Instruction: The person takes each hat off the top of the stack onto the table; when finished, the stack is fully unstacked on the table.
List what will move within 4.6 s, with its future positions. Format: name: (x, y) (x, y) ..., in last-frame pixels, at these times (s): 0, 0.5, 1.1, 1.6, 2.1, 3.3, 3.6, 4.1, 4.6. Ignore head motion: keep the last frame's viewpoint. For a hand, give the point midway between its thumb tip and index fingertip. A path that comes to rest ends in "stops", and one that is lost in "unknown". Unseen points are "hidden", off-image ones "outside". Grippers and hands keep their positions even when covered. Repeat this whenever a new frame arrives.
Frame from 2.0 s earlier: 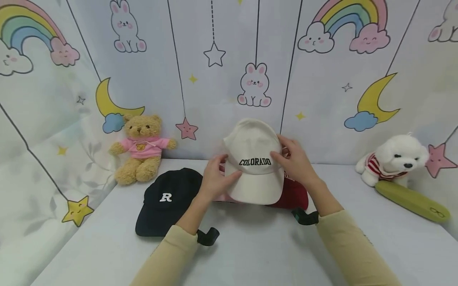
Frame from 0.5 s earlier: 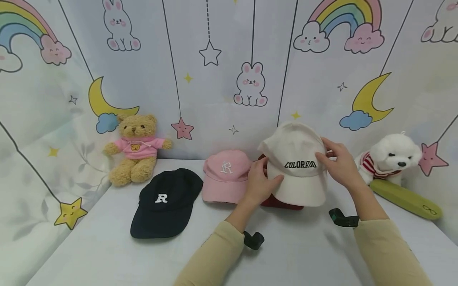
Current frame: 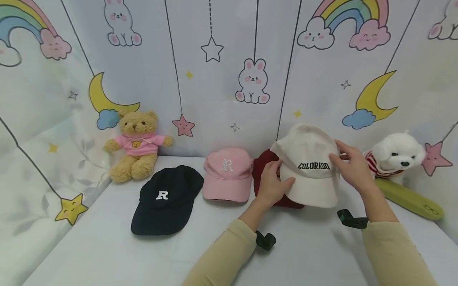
white COLORADO baseball cap: (311, 165) (323, 167) (336, 173) (337, 179) (336, 180) stops
left hand: (290, 169) (302, 170) (316, 178) (321, 186) (322, 191) (311, 185) (301, 185) (282, 186) (259, 186)
right hand: (334, 147) (346, 149) (361, 155) (363, 162) (357, 164) (344, 168) (339, 175) (337, 179) (336, 179)

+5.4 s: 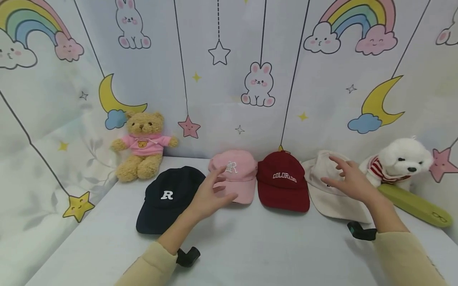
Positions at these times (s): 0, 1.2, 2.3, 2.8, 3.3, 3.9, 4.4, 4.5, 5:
left hand: (233, 181) (185, 180) (149, 187) (148, 194) (149, 197) (147, 201) stops
right hand: (328, 169) (266, 160) (206, 163) (189, 171) (187, 182) (186, 187) (184, 183) stops

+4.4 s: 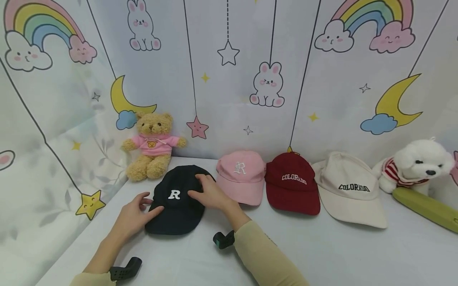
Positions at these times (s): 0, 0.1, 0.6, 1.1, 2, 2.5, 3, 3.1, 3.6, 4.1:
black baseball cap with white R: (177, 199) (175, 200) (175, 198) (178, 196) (183, 183) (187, 178) (190, 178) stops
left hand: (156, 201) (155, 201) (155, 200) (159, 197) (164, 182) (169, 178) (173, 178) stops
right hand: (192, 184) (191, 182) (190, 181) (194, 178) (199, 165) (202, 160) (205, 162) (206, 162) (207, 163) (207, 167)

